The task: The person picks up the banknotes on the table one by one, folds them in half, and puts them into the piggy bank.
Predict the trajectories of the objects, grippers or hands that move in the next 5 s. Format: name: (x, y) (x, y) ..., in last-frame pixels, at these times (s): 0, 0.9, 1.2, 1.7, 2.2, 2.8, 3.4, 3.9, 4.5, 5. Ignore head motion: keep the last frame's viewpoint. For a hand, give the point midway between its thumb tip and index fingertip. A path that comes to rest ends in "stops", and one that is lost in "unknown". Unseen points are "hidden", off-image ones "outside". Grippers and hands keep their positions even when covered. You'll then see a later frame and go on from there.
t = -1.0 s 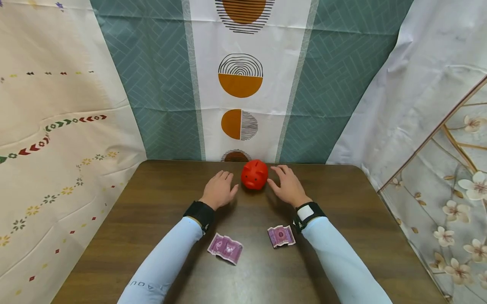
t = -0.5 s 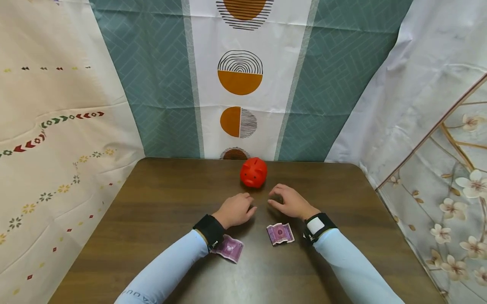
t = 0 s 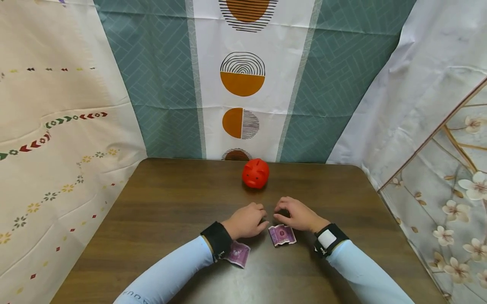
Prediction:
purple banknote: (282, 235) (283, 235) (283, 235) (282, 236) (282, 236) (279, 224) (271, 199) (258, 188) (257, 184) (258, 184)
left hand: (264, 222) (272, 233) (276, 233) (275, 234) (275, 236) (274, 223) (256, 196) (236, 189) (232, 186) (232, 185)
right hand: (272, 217) (277, 225) (277, 226) (279, 228) (277, 230) (274, 221) (269, 196) (273, 187) (277, 181) (277, 181)

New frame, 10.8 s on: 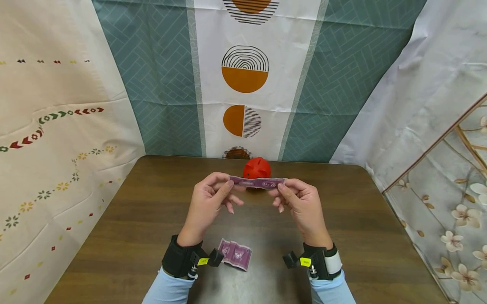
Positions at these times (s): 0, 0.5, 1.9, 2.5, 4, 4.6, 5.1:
purple banknote: (257, 182) (257, 185) (253, 189) (248, 200) (258, 193) (259, 193) (259, 203)
left hand: (231, 184) (234, 187) (233, 180) (237, 181) (249, 192) stops
right hand: (276, 186) (278, 185) (268, 193) (261, 198) (268, 190) stops

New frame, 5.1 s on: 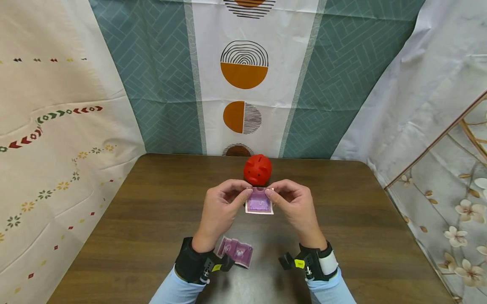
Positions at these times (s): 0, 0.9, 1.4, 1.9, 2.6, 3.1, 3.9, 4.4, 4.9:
right hand: (266, 190) (259, 195) (257, 195) (258, 194) (260, 194) (260, 194) stops

